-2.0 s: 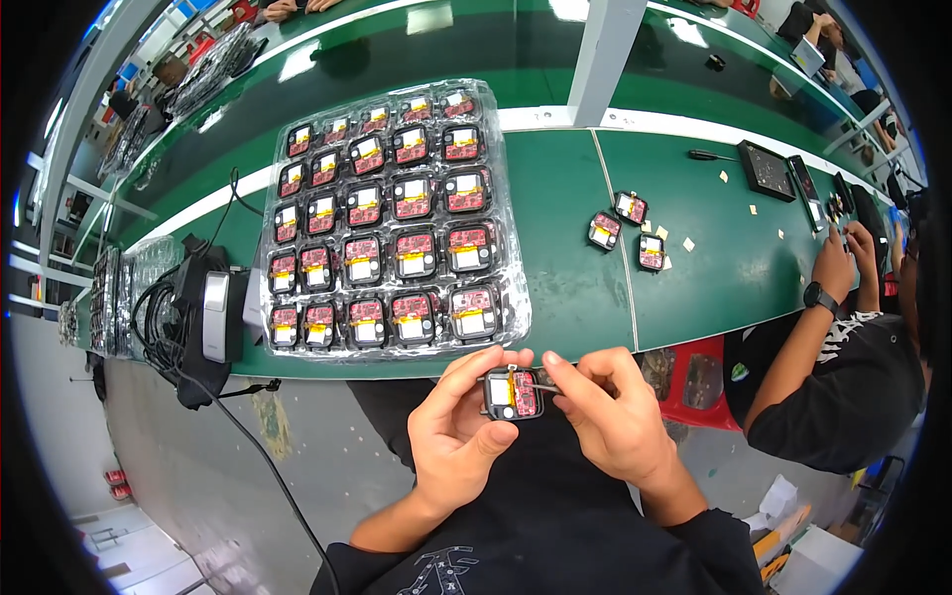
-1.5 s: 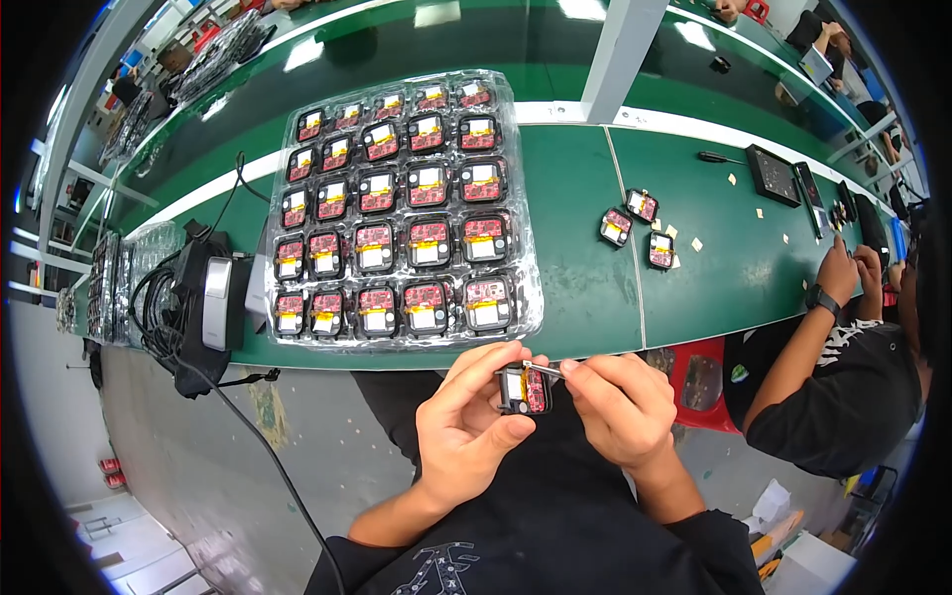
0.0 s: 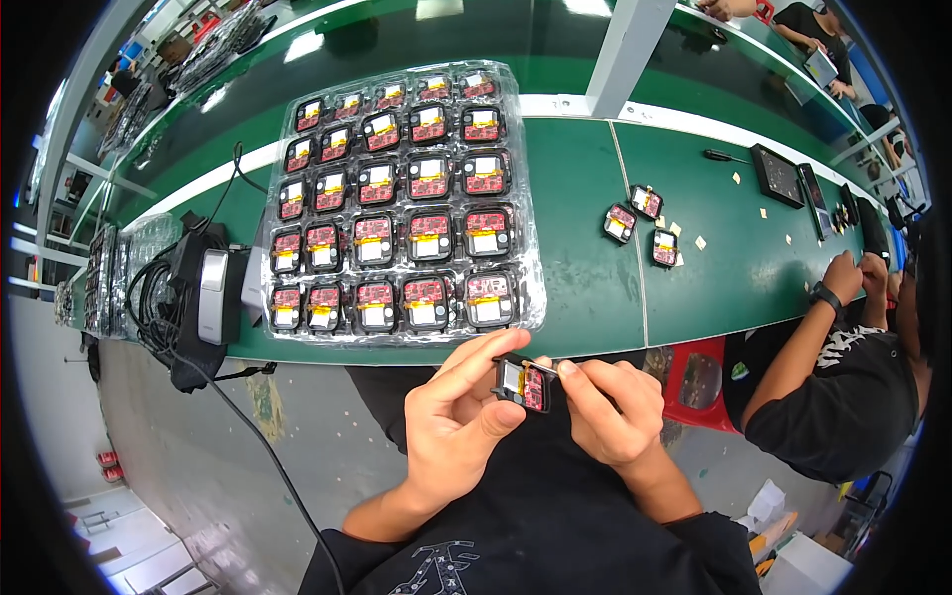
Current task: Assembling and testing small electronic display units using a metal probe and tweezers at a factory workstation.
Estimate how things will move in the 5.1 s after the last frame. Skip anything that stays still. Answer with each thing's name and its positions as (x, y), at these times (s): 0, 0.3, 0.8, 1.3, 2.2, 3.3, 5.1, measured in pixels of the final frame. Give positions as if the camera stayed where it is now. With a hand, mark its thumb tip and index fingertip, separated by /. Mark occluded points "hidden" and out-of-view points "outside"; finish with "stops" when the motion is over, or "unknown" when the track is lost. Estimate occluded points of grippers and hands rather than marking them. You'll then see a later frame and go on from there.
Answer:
black display unit with red circuit board: (524, 384) (524, 384) (523, 388) (523, 386) (332, 157) (537, 373) (542, 373)
metal tweezers: (553, 370) (551, 370) (550, 374) (552, 372) hidden (570, 359) (575, 359)
left hand: (522, 411)/(512, 331) (530, 412)/(513, 332) (530, 419)/(520, 341) (529, 417)/(518, 338) (322, 154)/(333, 117) (536, 437)/(530, 313) (547, 417)/(533, 324)
right hand: (575, 381)/(567, 362) (574, 382)/(565, 361) (581, 392)/(568, 366) (577, 385)/(568, 361) (604, 270)/(627, 240) (568, 364)/(585, 340) (579, 363)/(588, 351)

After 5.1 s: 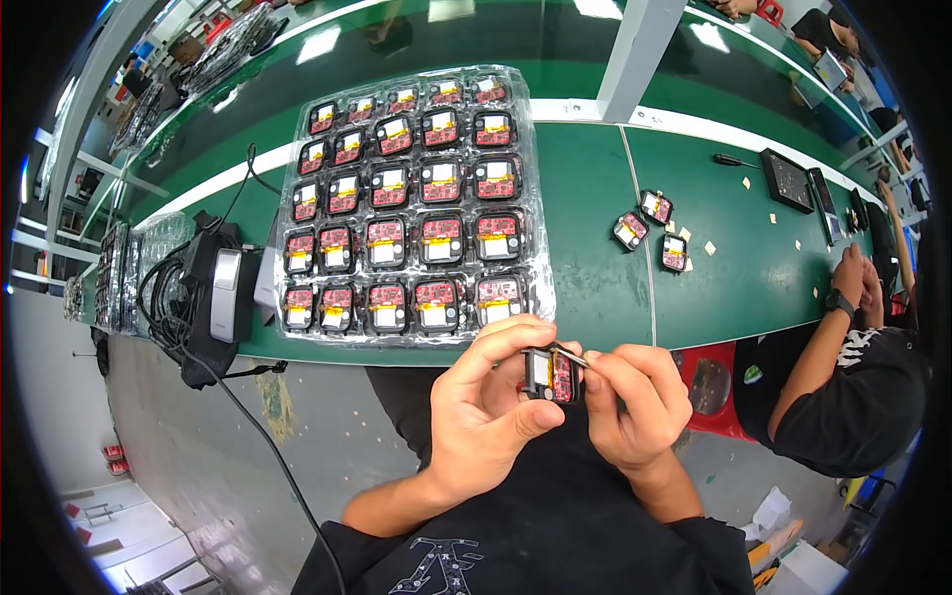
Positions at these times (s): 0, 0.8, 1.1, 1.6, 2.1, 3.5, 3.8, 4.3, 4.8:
left hand: (554, 418)/(543, 327) (552, 415)/(541, 322) (552, 412)/(543, 319) (555, 416)/(545, 320) (558, 415)/(548, 321) (534, 415)/(530, 326) (551, 417)/(536, 325) stops

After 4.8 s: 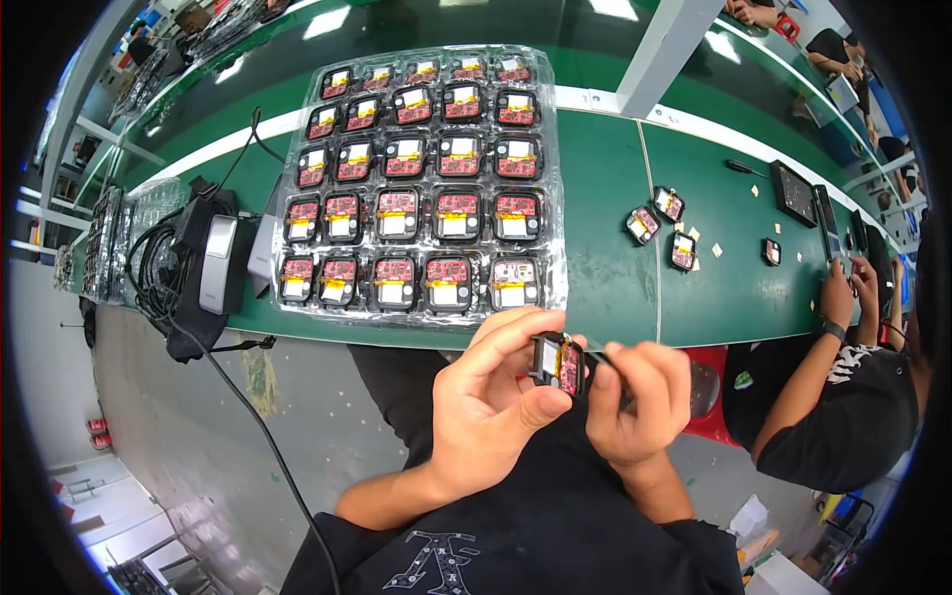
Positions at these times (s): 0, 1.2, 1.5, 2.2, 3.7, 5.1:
black display unit with red circuit board: (559, 364) (556, 375) (553, 374) (546, 377) (545, 363) (539, 364)
metal tweezers: (601, 360) (597, 368) (597, 368) (600, 384) (585, 372) (584, 375)
left hand: (567, 405)/(556, 314) (562, 433)/(559, 319) (554, 421)/(557, 314) (535, 422)/(558, 322) (536, 384)/(540, 297) (545, 376)/(548, 306)
right hand: (606, 357)/(617, 341) (586, 370)/(594, 350) (587, 374)/(596, 353) (591, 389)/(600, 363) stops

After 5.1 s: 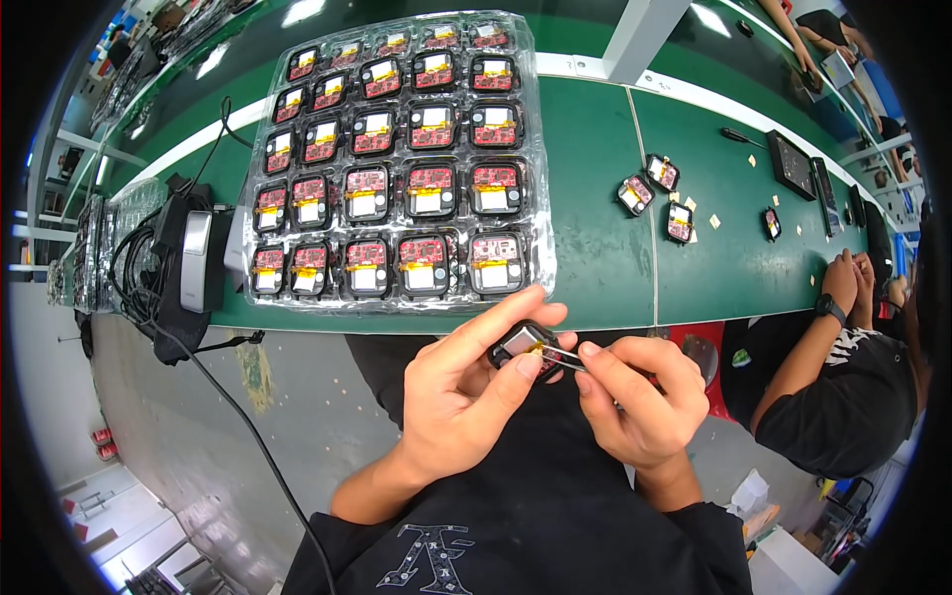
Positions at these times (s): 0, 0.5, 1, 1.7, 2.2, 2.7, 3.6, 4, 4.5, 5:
metal tweezers: (577, 360) (577, 363) (579, 360) (581, 363) (580, 365) (581, 365) (597, 342) (591, 347) (591, 339) (588, 335)
right hand: (584, 367)/(590, 346) (580, 370)/(588, 348) (582, 365)/(590, 351) (581, 365)/(586, 355) (583, 363)/(585, 351) (580, 364)/(581, 351) (583, 355)/(596, 327) (582, 347)/(601, 332) (584, 344)/(599, 328) (583, 342)/(596, 323)

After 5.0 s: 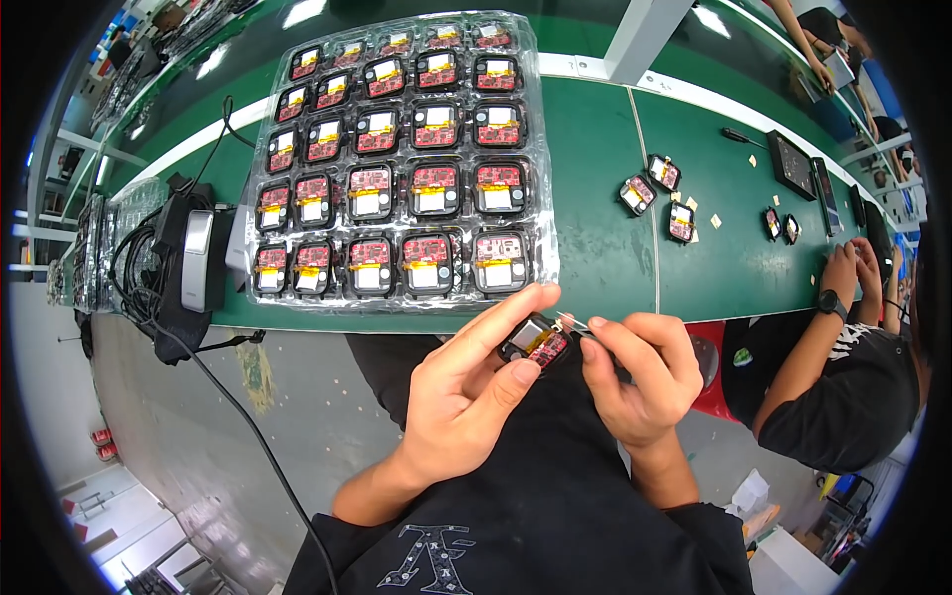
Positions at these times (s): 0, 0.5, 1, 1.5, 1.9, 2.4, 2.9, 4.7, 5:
black display unit with red circuit board: (534, 344) (536, 340) (539, 342) (523, 349) (527, 348) (538, 358) (538, 362) (499, 349) (412, 168)
metal tweezers: (591, 333) (595, 332) (604, 322) (605, 334) (600, 337) (588, 348) (584, 348) (656, 272) (631, 227)
left hand: (529, 364)/(526, 283) (523, 358)/(523, 276) (530, 364)/(528, 279) (541, 387)/(509, 274) (541, 381)/(520, 273) (550, 412)/(521, 298) (554, 417)/(531, 306) (499, 398)/(488, 281) (395, 168)/(404, 106)
right hand: (586, 341)/(599, 321) (590, 335)/(602, 316) (604, 327)/(616, 317) (588, 345)/(616, 323) (588, 344)/(609, 325) (582, 354)/(599, 335) (583, 353)/(599, 340) (657, 284)/(660, 272) (614, 243)/(638, 209)

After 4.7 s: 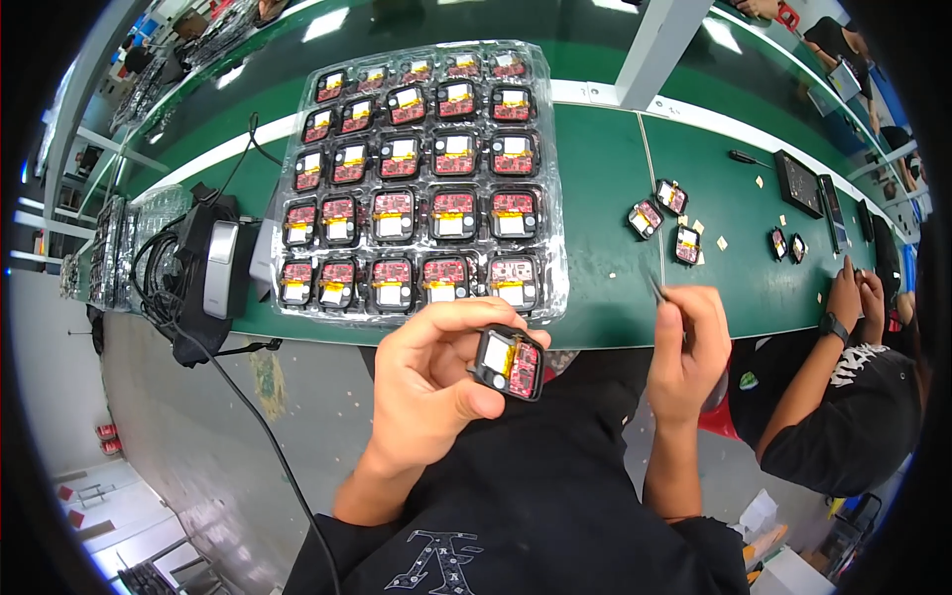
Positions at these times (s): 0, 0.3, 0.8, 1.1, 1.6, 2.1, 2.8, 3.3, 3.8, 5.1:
black display unit with red circuit board: (509, 363) (434, 196) (362, 74) (364, 82) (369, 76) stops
black display unit with red circuit board: (644, 219) (644, 219) (626, 231) (624, 236) (635, 307) (576, 423) (547, 392) (541, 389) (545, 380) (540, 377)
metal tweezers: (659, 293) (638, 249) (628, 257) (626, 262) (623, 335) (608, 444) (584, 382) (577, 375) stops
left hand: (507, 405)/(501, 300) (420, 199)/(427, 137) (361, 62)/(362, 45) (365, 78)/(367, 64) (549, 299)/(547, 216) (542, 410)/(583, 371) (533, 430)/(535, 338) (543, 432)/(531, 341) (554, 422)/(538, 339) (552, 418)/(533, 339)
right hand: (660, 305)/(663, 293) (621, 265)/(645, 233) (613, 263)/(631, 244) (612, 263)/(632, 250) (609, 331)/(653, 301) (584, 422)/(589, 391) (585, 388)/(600, 374) (577, 382)/(589, 369) (579, 375)/(589, 362) (582, 376)/(589, 369)

